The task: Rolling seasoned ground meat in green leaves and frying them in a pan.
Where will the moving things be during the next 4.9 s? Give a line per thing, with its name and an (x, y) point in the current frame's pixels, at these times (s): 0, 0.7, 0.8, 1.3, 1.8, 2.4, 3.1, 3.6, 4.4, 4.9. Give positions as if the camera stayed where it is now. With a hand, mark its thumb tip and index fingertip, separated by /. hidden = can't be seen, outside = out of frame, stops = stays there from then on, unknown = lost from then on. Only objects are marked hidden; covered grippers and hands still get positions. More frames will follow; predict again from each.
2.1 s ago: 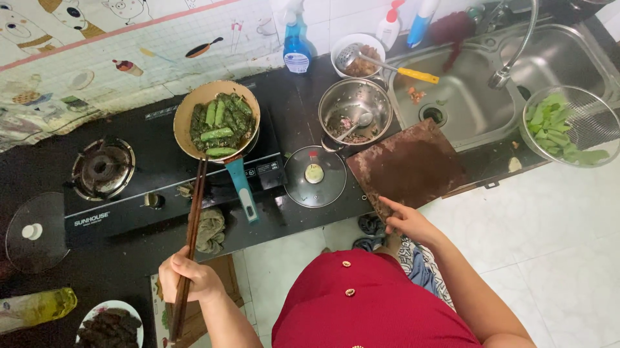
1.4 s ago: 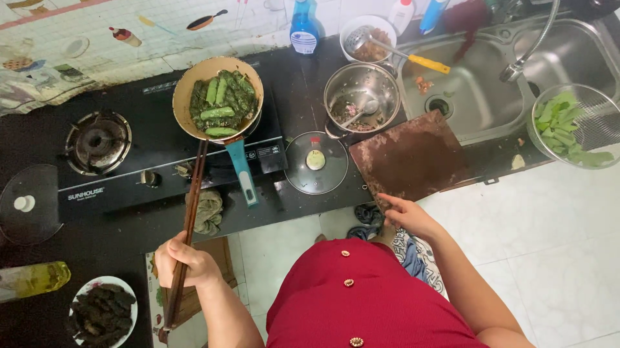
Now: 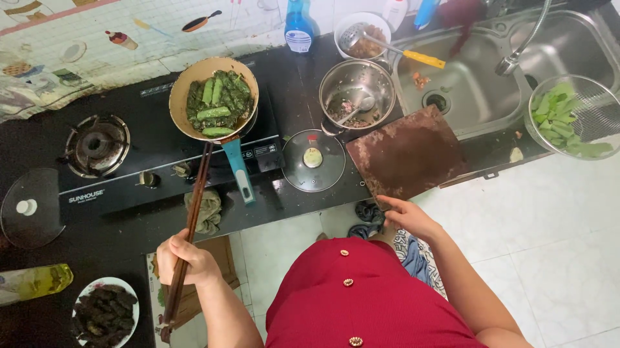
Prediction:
pair of long brown wooden chopsticks: (189, 237) (190, 236) (190, 236) (192, 236) (192, 233) (193, 234) (196, 234) (196, 232) (201, 160) (181, 155)
left hand: (167, 239)/(182, 233) (169, 237)/(184, 232) (169, 237)/(184, 232) (171, 237)/(184, 232) (172, 234)/(187, 231) (173, 238)/(187, 233) (176, 241)/(190, 236) (177, 240)/(190, 236) (199, 150)/(203, 154) (174, 148)/(182, 151)

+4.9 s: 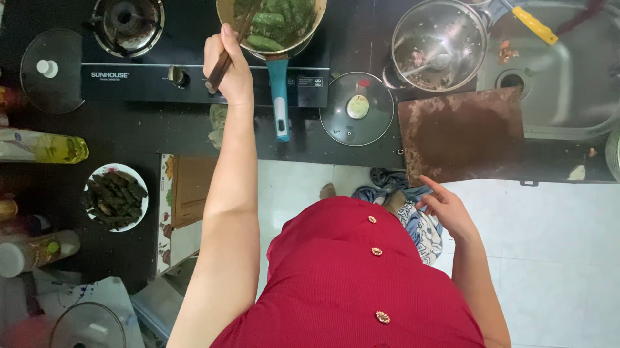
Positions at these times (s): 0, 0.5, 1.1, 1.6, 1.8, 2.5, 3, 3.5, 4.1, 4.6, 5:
pair of long brown wooden chopsticks: (232, 43) (216, 36) (221, 64) (239, 73) (241, 70) (242, 88) (237, 100) (257, 88) (229, 56) (217, 48) (249, 58)
left hand: (227, 30)/(234, 37) (208, 24)/(215, 29) (212, 56)/(218, 61) (229, 71)/(235, 75) (232, 66)/(238, 74) (231, 78)/(238, 84) (227, 90)/(237, 94) (249, 80)/(252, 83) (221, 38)/(237, 51) (187, 39)/(210, 45) (244, 48)/(247, 56)

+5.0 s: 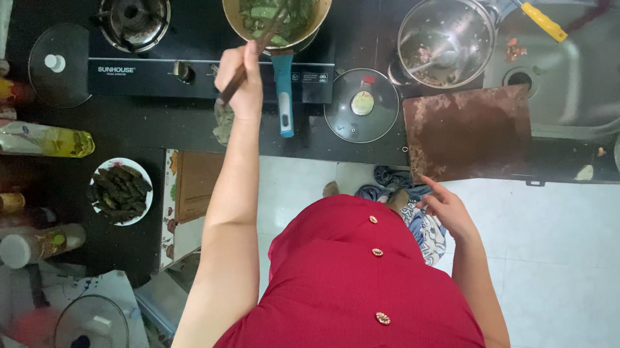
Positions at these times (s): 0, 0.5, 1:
pair of long brown wooden chopsticks: (253, 54) (227, 65) (243, 64)
left hand: (247, 45)/(250, 52) (224, 46)/(227, 53) (240, 49)/(245, 59)

